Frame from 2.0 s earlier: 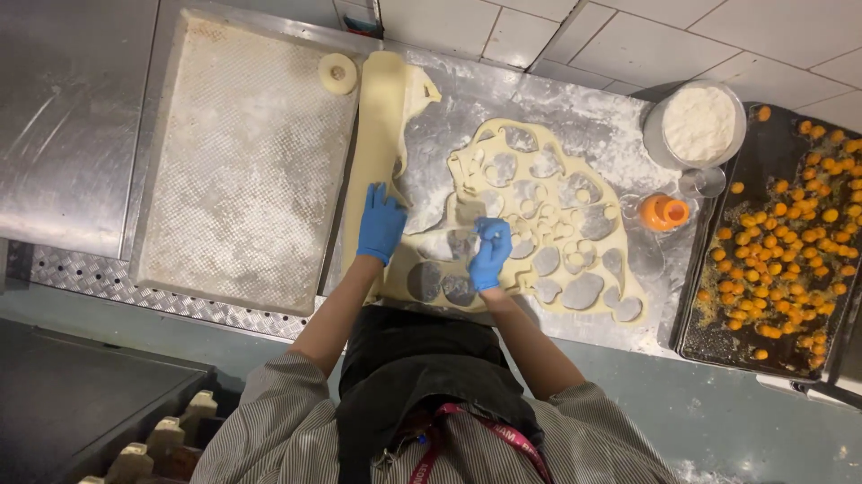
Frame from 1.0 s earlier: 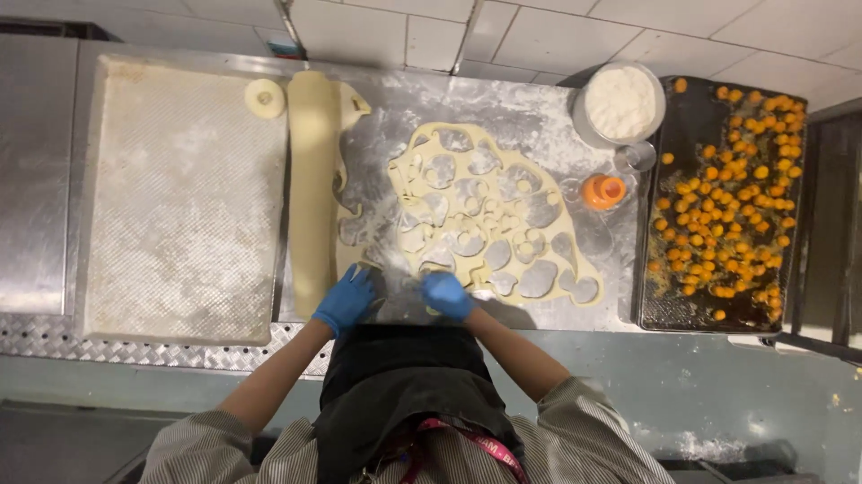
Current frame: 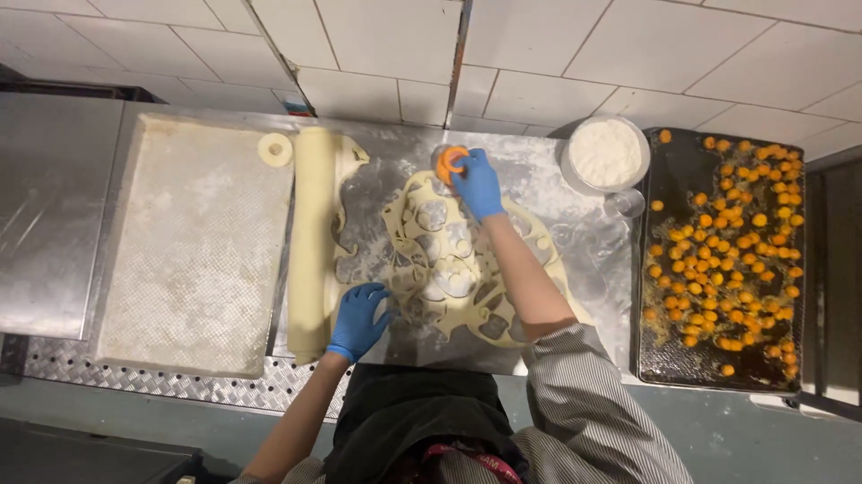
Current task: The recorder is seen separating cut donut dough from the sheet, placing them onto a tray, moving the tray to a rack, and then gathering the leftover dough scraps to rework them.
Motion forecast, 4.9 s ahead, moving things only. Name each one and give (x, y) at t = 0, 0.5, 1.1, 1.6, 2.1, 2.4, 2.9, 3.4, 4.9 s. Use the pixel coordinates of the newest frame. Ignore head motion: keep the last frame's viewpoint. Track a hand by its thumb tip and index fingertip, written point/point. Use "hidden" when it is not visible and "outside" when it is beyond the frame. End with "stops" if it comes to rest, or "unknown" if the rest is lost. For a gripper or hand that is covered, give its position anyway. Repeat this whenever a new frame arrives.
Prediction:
orange plastic dough cutter: (451, 164) (366, 140) stops
leftover dough scraps: (465, 262) (477, 262) (509, 278) (533, 281) (558, 260) (559, 265) (599, 257) (611, 258) (579, 257)
left hand: (388, 313)/(387, 293) (390, 292)/(395, 230) (491, 277)/(510, 228) (543, 273)/(547, 251) (497, 303)/(502, 256) (537, 282)/(541, 237) (585, 249)/(579, 218) (595, 238)/(593, 223) (225, 395)/(218, 384)
right hand: (455, 171)/(459, 162) (404, 254)/(420, 207) (516, 309)/(551, 279) (562, 271)/(575, 259) (587, 289)/(621, 250) (580, 278)/(605, 242) (570, 290)/(605, 264) (621, 276)/(643, 257) (426, 212)/(430, 179)

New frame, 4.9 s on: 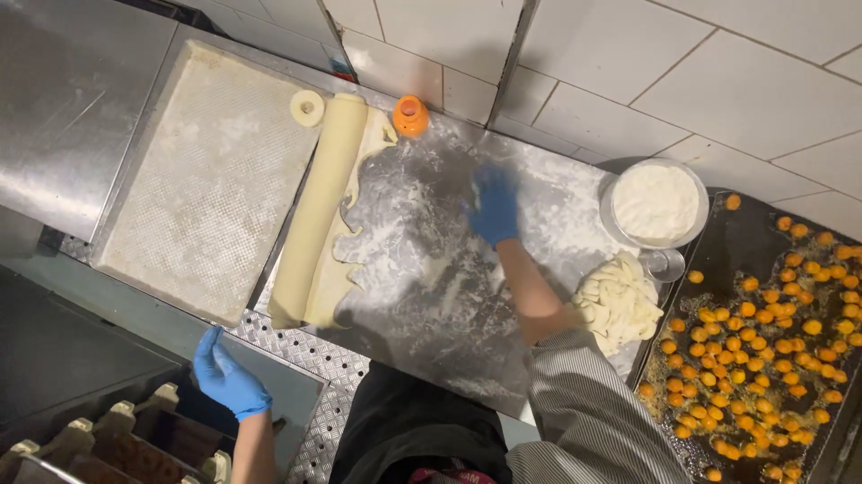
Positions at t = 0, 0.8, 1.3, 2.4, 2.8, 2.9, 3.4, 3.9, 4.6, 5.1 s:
orange plastic dough cutter: (409, 117) (409, 117) (409, 117) (409, 117) (409, 117) (409, 117) (429, 112) (561, 351) (580, 371) (580, 371)
leftover dough scraps: (617, 304) (617, 304) (617, 304) (617, 304) (617, 304) (617, 304) (617, 304) (617, 304) (620, 294) (633, 286)
left hand: (222, 342)/(219, 329) (236, 322)/(230, 307) (219, 237)/(219, 224) (232, 153)/(238, 139) (272, 113)/(275, 99) (294, 97)/(293, 81) (417, 121)/(425, 98) (431, 308)/(452, 281) (319, 292)/(322, 275) (273, 300)/(270, 279)
right hand: (459, 209)/(472, 175) (380, 259)/(394, 213) (490, 219)/(525, 212) (344, 246)/(358, 230) (275, 265)/(302, 250) (277, 265)/(305, 253) (311, 244)/(342, 234) (550, 335)/(570, 352) (585, 326)/(589, 324) (624, 291)/(639, 294)

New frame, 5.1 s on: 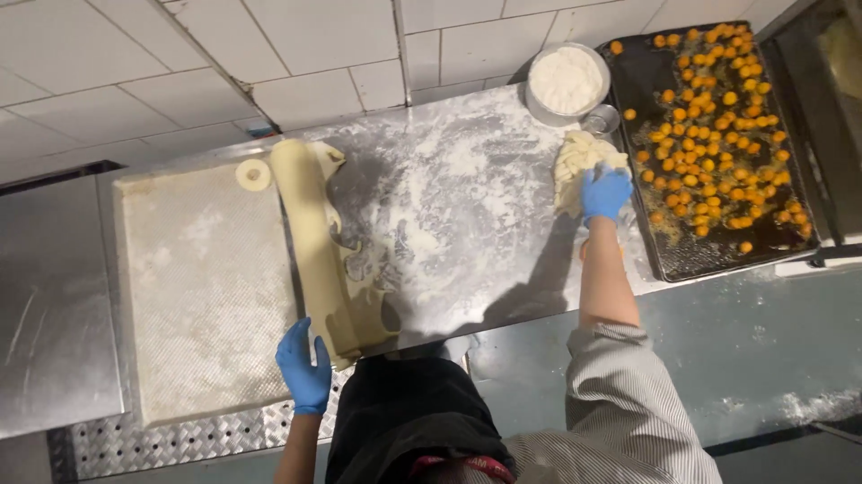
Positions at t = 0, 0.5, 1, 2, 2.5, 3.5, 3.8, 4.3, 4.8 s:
leftover dough scraps: (587, 169) (600, 184) stops
rolled sheet of dough: (318, 249) (318, 249) (319, 263) (305, 258) (305, 264) (493, 208) (517, 226) (515, 226) (518, 219)
left hand: (317, 340)/(306, 323) (282, 239)/(262, 231) (322, 177)/(282, 155) (325, 183)/(289, 156) (317, 183)/(304, 170) (459, 135)/(468, 127) (533, 173)/(528, 143) (490, 216)/(475, 193) (512, 182)/(498, 150)
right hand: (583, 172)/(595, 167) (430, 294)/(429, 297) (375, 343)/(370, 352) (342, 318)/(323, 318) (336, 325)/(324, 325) (507, 301)/(510, 281) (538, 286)/(526, 286) (567, 278)/(567, 285) (553, 217)/(554, 205)

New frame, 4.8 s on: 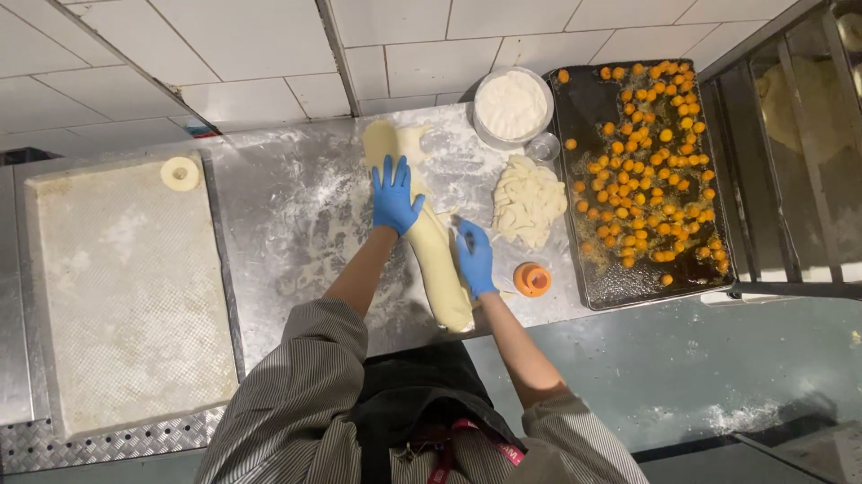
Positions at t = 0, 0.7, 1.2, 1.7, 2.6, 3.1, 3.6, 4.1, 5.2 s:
rolled sheet of dough: (423, 235) (421, 225) (420, 224) (421, 229) (417, 230) (413, 233) (421, 228) (421, 227) (419, 215)
left hand: (422, 196)/(407, 164) (413, 159)/(382, 149) (412, 145)/(389, 120) (404, 148)/(402, 121) (406, 193)/(402, 168) (374, 189)/(328, 175) (426, 163)/(419, 133) (376, 195)/(360, 174) (437, 283)/(424, 251)
right hand: (458, 234)/(461, 222) (424, 159)/(432, 156) (414, 159)/(410, 143) (412, 169)/(403, 151) (398, 166)/(391, 148) (382, 180)/(377, 152) (410, 172)/(411, 147) (414, 169)/(416, 145) (458, 269)/(475, 267)

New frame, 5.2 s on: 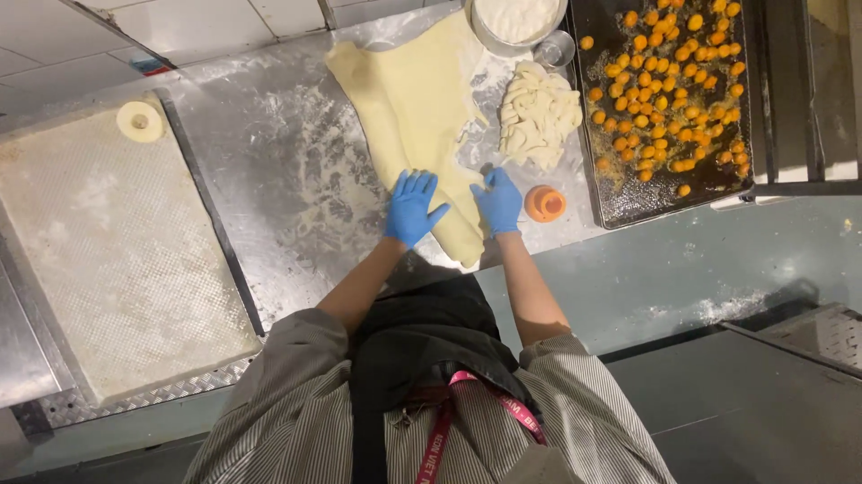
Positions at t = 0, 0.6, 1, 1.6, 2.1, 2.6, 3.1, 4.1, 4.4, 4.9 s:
rolled sheet of dough: (420, 128) (419, 135) (431, 128) (429, 143) (435, 138) (418, 143) (397, 137) (369, 130) stops
left hand: (446, 204)/(430, 170) (445, 261)/(442, 244) (452, 174)/(416, 160) (393, 242)/(364, 218) (412, 162)/(399, 130) (387, 105)/(378, 64) (333, 77)/(322, 39) (306, 101)/(291, 70) (288, 84)/(276, 65) (252, 139)/(246, 126)
right hand: (468, 186)/(486, 182) (461, 192)/(459, 178) (456, 204)/(453, 180) (446, 210)/(446, 184) (437, 224)/(429, 204) (424, 224)/(416, 206) (354, 106)/(352, 70) (340, 52)/(362, 41) (304, 83)/(292, 54) (310, 89)/(300, 65)

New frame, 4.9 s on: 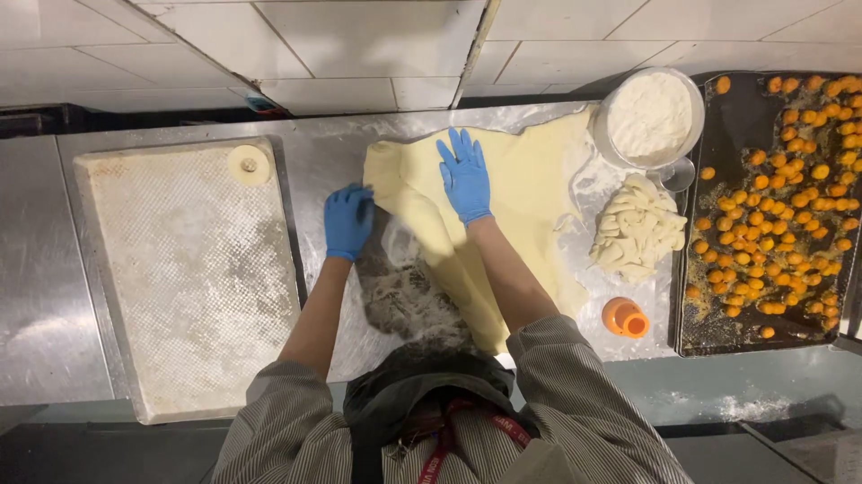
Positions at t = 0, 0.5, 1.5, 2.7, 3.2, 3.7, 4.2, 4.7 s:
rolled sheet of dough: (492, 215) (510, 218) (494, 212) (480, 234) (472, 244) (473, 237) (472, 245) (466, 240)
left hand: (374, 202)/(373, 190) (446, 155)/(432, 134) (436, 220)/(429, 201) (411, 232)/(406, 227) (360, 268)/(361, 248) (431, 329)/(434, 307) (507, 342)/(500, 311) (441, 316)/(395, 313)
right hand: (441, 165)/(438, 141) (456, 164)/(455, 137) (433, 167)/(449, 128) (412, 221)/(415, 180) (408, 224)/(413, 189) (461, 248)/(468, 215) (473, 289)/(479, 256) (475, 304)/(472, 274)

